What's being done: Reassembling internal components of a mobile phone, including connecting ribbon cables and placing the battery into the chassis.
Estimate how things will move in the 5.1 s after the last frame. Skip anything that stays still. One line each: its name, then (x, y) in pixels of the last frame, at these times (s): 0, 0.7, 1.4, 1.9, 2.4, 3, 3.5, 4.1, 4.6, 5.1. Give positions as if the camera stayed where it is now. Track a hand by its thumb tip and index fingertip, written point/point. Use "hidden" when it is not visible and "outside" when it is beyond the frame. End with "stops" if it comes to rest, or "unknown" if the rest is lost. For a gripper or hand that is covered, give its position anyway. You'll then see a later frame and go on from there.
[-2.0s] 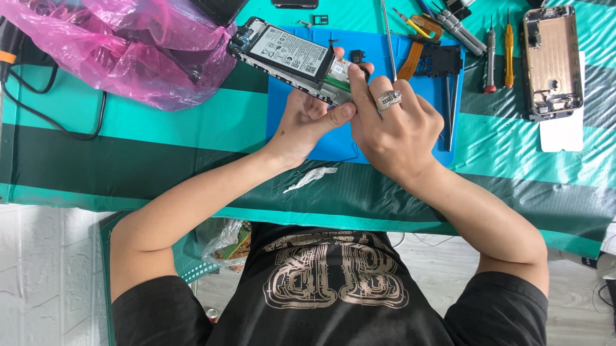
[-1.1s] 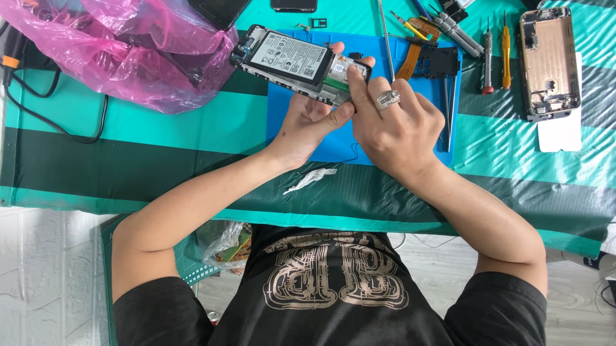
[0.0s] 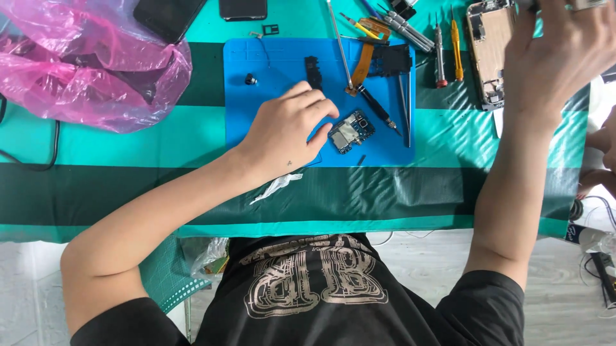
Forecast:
open phone chassis with battery: (534, 4) outside outside outside outside outside outside (393, 1) (384, 9) (377, 11)
thin yellow-handled tool: (360, 27) (360, 27) (369, 28) (374, 29) outside (361, 21) (377, 19) (366, 19) (356, 22) (332, 26)
green plastic pry tool: hidden hidden hidden hidden outside (454, 5) (432, 12) (423, 20) (414, 24) (414, 27)
left hand: (330, 122)/(333, 118) (442, 316)/(521, 296) (395, 106)/(390, 83) (349, 3)/(363, 7) outside (380, 21)/(376, 17) (365, 28)/(374, 29) (358, 29)/(363, 28) (344, 26)/(353, 25) (322, 30)/(323, 34)
right hand: outside/(537, 2) outside outside outside outside (488, 17)/outside (465, 22)/(449, 4) (458, 25)/(442, 11) (453, 23)/(435, 15) (455, 26)/(432, 19)

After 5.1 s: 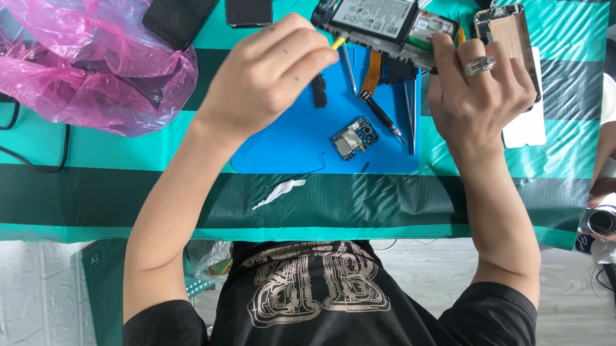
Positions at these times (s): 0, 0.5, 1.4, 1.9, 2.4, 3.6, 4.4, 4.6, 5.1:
open phone chassis with battery: (383, 27) (389, 23) (379, 31) (381, 25) (370, 34) (374, 31) (366, 34) (367, 35) (364, 42)
thin yellow-handled tool: (337, 43) (288, 29) (281, 22) (268, 35) (339, 55) (319, 62) (326, 57) stops
green plastic pry tool: (420, 43) (426, 38) (421, 50) (417, 43) (407, 49) (407, 50) (400, 55) (399, 56) (393, 58)
left hand: (327, 47)/(328, 51) (293, 31)/(289, 31) (278, 27)/(278, 30) (277, 23)/(275, 29) (330, 64)/(332, 62) (306, 77)/(307, 74) (319, 65)/(319, 67) (317, 59)/(319, 63) (319, 65)/(317, 65)
right hand: (462, 43)/(439, 35) (459, 43)/(443, 31) (468, 58)/(435, 34) (456, 49)/(433, 32) (443, 52)/(423, 36) (444, 51)/(422, 37) (436, 53)/(415, 40) (439, 57)/(413, 42) (423, 53)/(411, 52)

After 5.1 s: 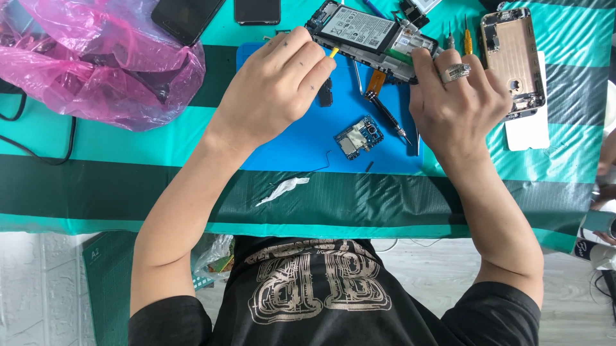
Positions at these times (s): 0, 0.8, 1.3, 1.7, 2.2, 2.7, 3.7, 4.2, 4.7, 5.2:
open phone chassis with battery: (372, 40) (366, 46) (368, 43) (368, 42) (368, 42) (364, 45) (359, 52) (358, 53) (365, 45) (355, 51)
thin yellow-handled tool: (333, 54) (321, 53) (318, 60) (322, 62) (315, 58) (316, 64) (324, 63) (324, 64) (316, 82) (342, 107)
green plastic pry tool: (400, 57) (393, 59) (398, 58) (400, 57) (399, 59) (397, 60) (388, 64) (389, 65) (398, 61) (387, 65)
left hand: (326, 62)/(324, 62) (316, 61)/(316, 58) (317, 66)/(310, 67) (323, 66)/(313, 70) (313, 64)/(308, 67) (316, 67)/(305, 75) (314, 69)/(314, 73) (313, 71)/(313, 75) (330, 67)/(339, 62) (350, 82)/(342, 78)
right hand: (430, 53)/(419, 51) (429, 54)/(413, 54) (433, 54)/(416, 51) (438, 59)/(418, 50) (434, 57)/(418, 50) (436, 58)/(415, 53) (427, 67)/(406, 57) (432, 67)/(407, 57) (444, 71)/(414, 56) (421, 62)/(406, 56)

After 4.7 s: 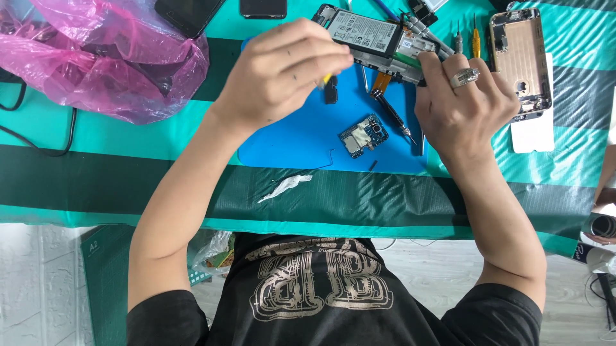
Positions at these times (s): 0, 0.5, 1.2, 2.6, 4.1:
open phone chassis with battery: (373, 42) (363, 49) (377, 40) (399, 24) (329, 56)
thin yellow-handled tool: (326, 79) (351, 105) (316, 87) (314, 34) (274, 82)
green plastic pry tool: (407, 60) (396, 63) (414, 59) (438, 44) (370, 78)
left hand: (339, 64)/(348, 60) (358, 80)/(350, 76) (336, 70)/(344, 70) (327, 72)/(340, 79) (386, 98)/(375, 51)
right hand: (454, 70)/(423, 55) (430, 61)/(415, 55) (458, 72)/(430, 53) (483, 54)/(455, 33) (381, 89)/(380, 67)

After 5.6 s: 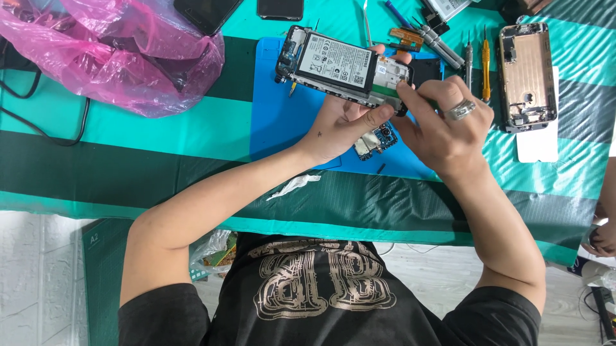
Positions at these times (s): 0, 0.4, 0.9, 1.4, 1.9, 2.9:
left hand: (389, 105)/(388, 71) (384, 99)/(385, 56) (383, 98)/(382, 60) (384, 99)/(389, 72) (383, 100)/(343, 112) (388, 113)/(396, 81)
right hand: (407, 89)/(398, 87) (411, 95)/(415, 80) (417, 92)/(414, 85) (418, 92)/(405, 85) (402, 97)/(405, 58) (415, 100)/(399, 70)

